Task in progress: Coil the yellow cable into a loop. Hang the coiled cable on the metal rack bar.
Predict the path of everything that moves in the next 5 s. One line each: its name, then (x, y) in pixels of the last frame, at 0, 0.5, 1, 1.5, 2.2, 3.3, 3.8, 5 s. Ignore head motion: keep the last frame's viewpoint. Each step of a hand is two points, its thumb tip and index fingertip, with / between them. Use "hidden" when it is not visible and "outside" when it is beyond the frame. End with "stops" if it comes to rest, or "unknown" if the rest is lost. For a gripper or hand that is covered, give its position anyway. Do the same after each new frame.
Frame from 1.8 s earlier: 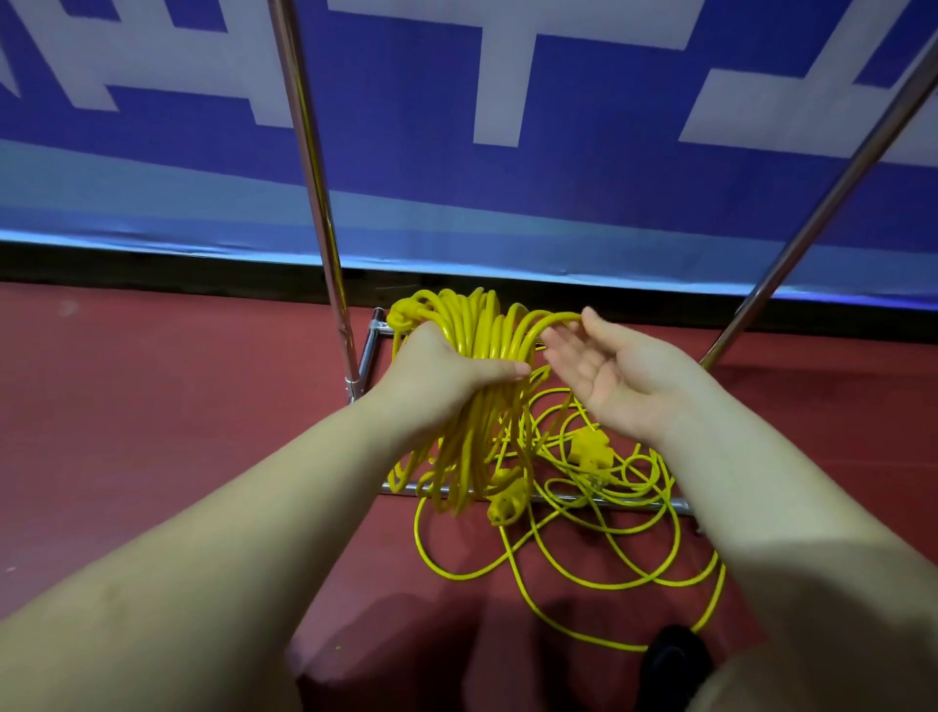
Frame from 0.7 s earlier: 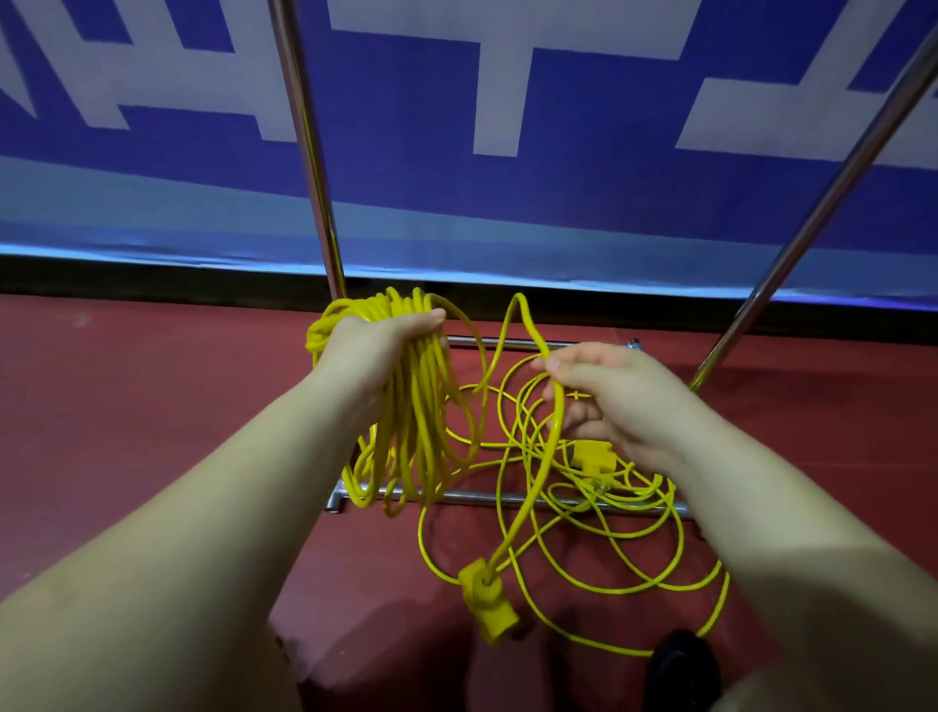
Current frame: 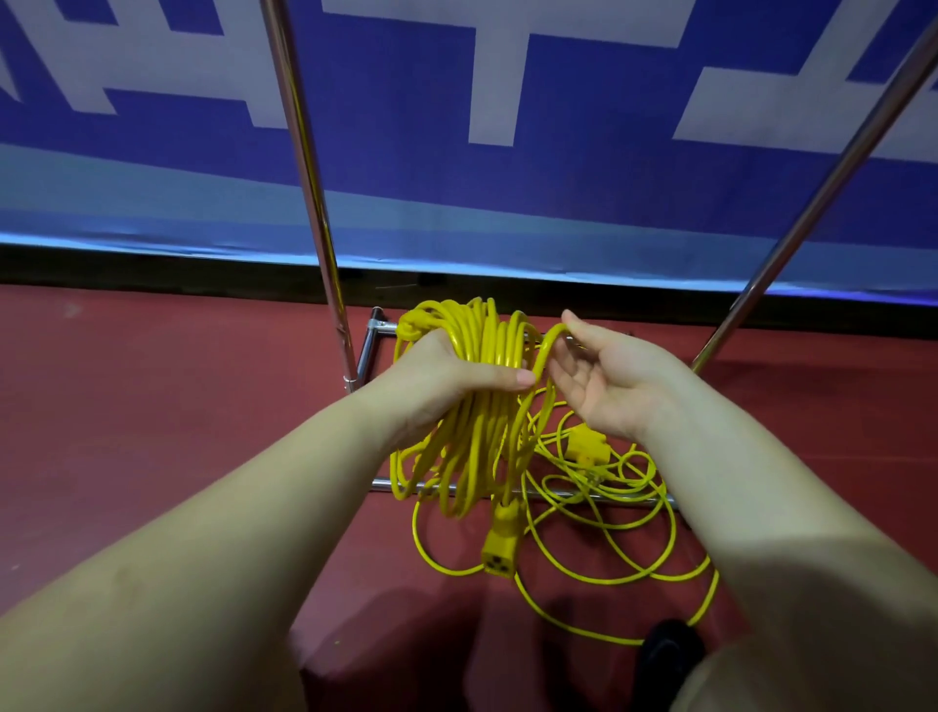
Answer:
yellow extension cable: (472, 404) (470, 412) (453, 404) (457, 436) (490, 499) (521, 546) (566, 466) (662, 44)
left hand: (538, 383)/(527, 369) (510, 346)/(507, 352) (464, 306)/(466, 326) (514, 420)/(515, 407) (496, 466)/(515, 435) (497, 471)/(507, 407) (530, 428)/(492, 288) outside
right hand: (551, 312)/(555, 326) (497, 359)/(506, 389) (488, 370)/(489, 389) (528, 312)/(496, 308) (508, 476)/(498, 398) (546, 483)/(498, 435) (651, 389)/(601, 357) unknown

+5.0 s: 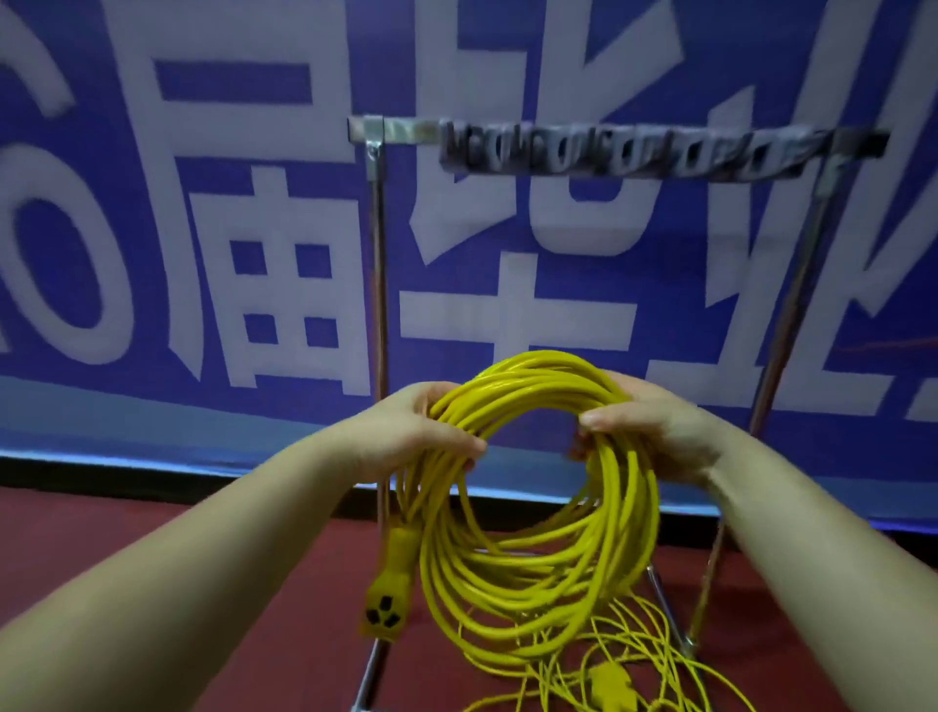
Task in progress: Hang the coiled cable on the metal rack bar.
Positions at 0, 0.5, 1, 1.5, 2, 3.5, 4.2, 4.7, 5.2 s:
yellow extension cable: (531, 506) (494, 283) (479, 199) (477, 204) (478, 215) (476, 215) (469, 215) (475, 218) (479, 218)
left hand: (483, 456)/(486, 428) (451, 198)/(454, 165) (445, 122)/(446, 106) (442, 132)/(443, 114) (441, 156)/(452, 124) (441, 106)/(442, 82) (447, 123)/(439, 69) (461, 144)/(436, 77) (430, 160)/(433, 140)
right hand: (580, 435)/(553, 403) (547, 165)/(548, 114) (515, 90)/(530, 69) (503, 102)/(523, 92) (530, 117)/(541, 91) (530, 115)/(526, 74) (514, 157)/(528, 96) (512, 176)/(529, 87) (515, 169)/(522, 97)

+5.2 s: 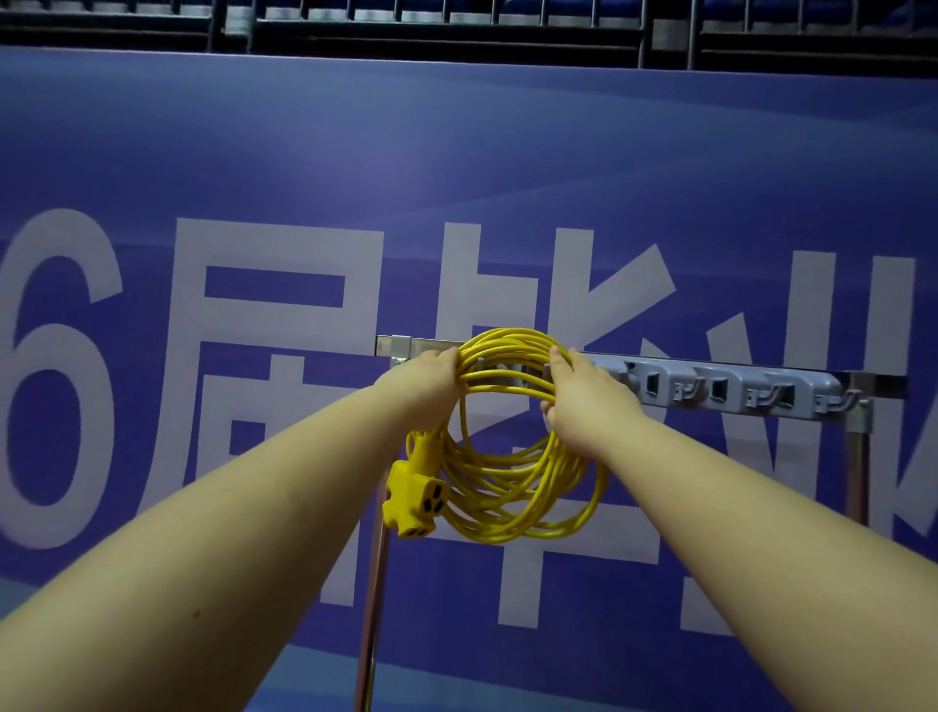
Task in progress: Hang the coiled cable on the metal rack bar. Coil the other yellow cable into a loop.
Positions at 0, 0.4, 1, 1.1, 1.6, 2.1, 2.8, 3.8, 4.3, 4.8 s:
left hand: (458, 385)/(461, 364) (479, 372)/(468, 355) (463, 324)/(456, 322) (465, 323)/(458, 315) (473, 336)/(471, 331) (490, 338)/(474, 312) outside/(643, 709) outside outside outside
right hand: (547, 401)/(552, 336) (529, 367)/(539, 368) (551, 307)/(543, 304) (551, 307)/(546, 305) (543, 324)/(541, 351) (541, 345)/(550, 325) outside outside outside outside

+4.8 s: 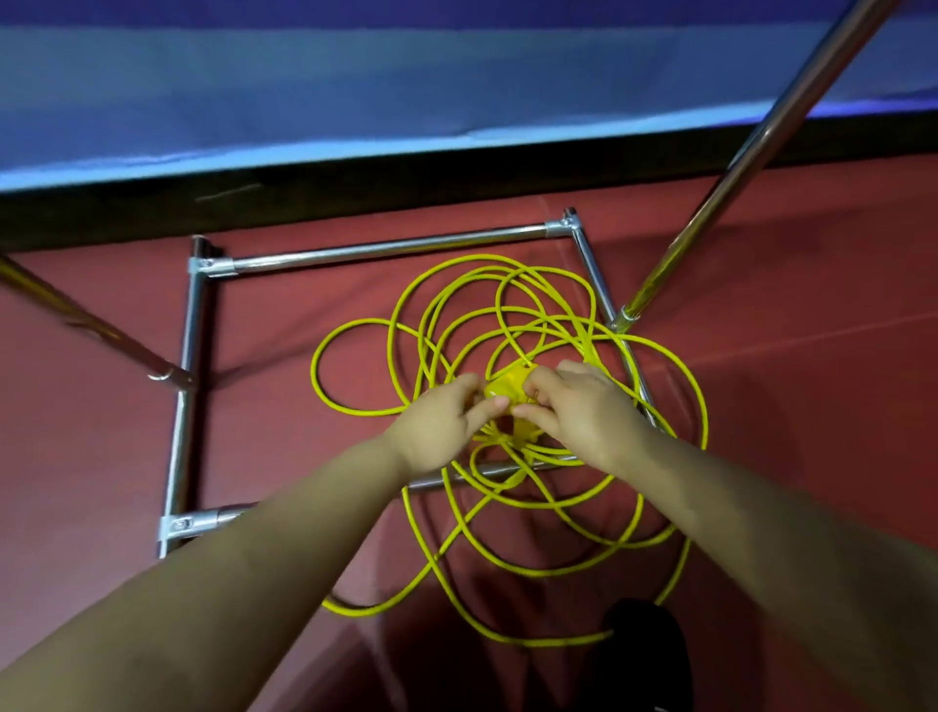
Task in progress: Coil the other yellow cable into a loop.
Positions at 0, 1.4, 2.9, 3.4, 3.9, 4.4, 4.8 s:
yellow extension cable: (513, 426) hidden outside outside outside outside outside

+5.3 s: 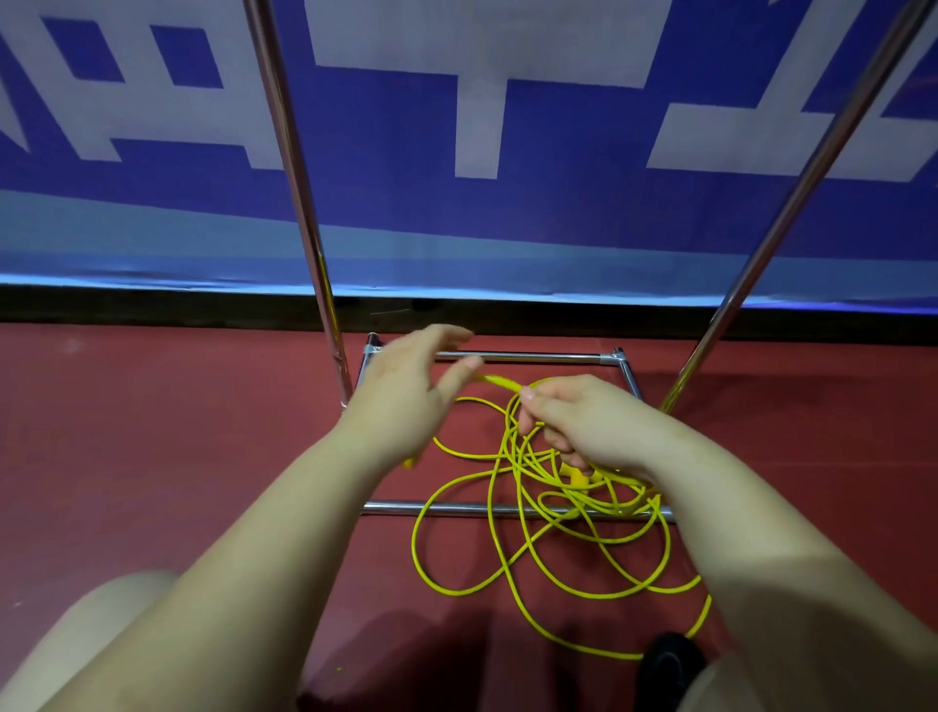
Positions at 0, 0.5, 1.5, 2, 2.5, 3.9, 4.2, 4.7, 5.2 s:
yellow extension cable: (557, 492) (559, 491) (562, 485) (556, 485) (557, 488) (540, 498) (539, 504) (546, 503) (547, 507)
left hand: (474, 350)/(471, 339) (476, 339)/(469, 373) (512, 365)/(506, 407) (503, 361)/(480, 395) (373, 294)/(382, 340) (427, 319)/(437, 311) (461, 369)/(476, 358) (500, 404)/(519, 400) (439, 306)/(468, 317)
right hand: (516, 384)/(520, 429) (532, 373)/(545, 416) (543, 336)/(535, 369) (537, 369)/(591, 391) (557, 415)/(589, 447) (516, 459)/(506, 459) (499, 398)/(496, 392) (529, 360)/(517, 376) (511, 400)/(500, 398)

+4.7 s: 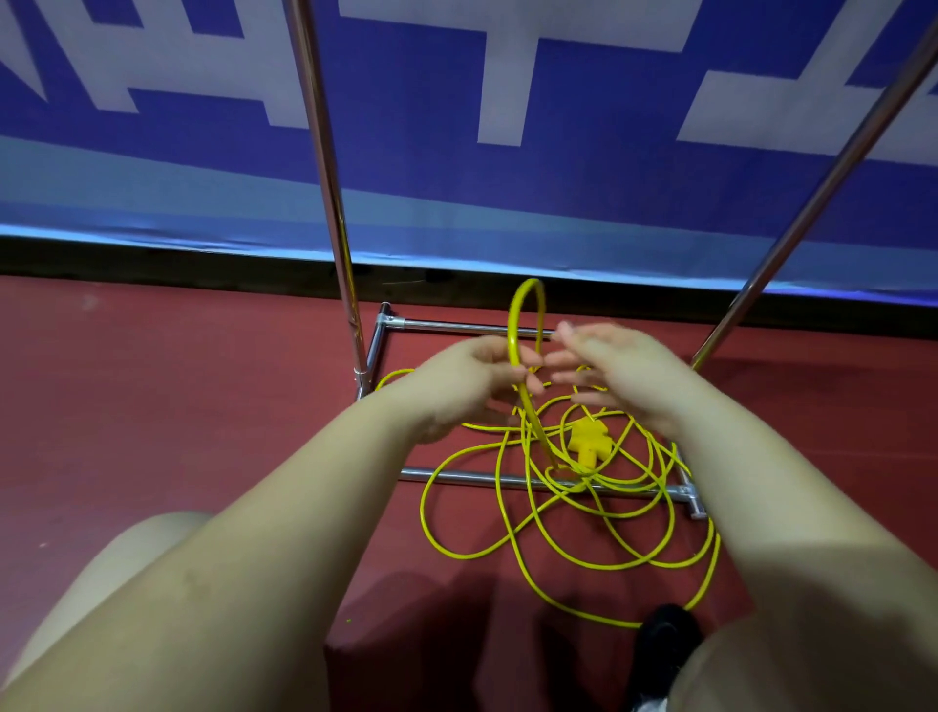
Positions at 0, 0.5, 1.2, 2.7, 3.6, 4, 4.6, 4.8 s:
left hand: (523, 368)/(543, 365) (467, 267)/(494, 280) (474, 302)/(496, 304) (541, 360)/(557, 373) (560, 394)/(577, 397) (496, 317)/(502, 318) (562, 404)/(574, 409) (535, 371)/(550, 378)
right hand: (554, 326)/(539, 343) (535, 363)/(525, 361) (491, 438)/(488, 451) (572, 296)/(548, 305) (632, 300)/(632, 299) (519, 422)/(506, 410) (585, 315)/(588, 316) (574, 319)/(566, 316)

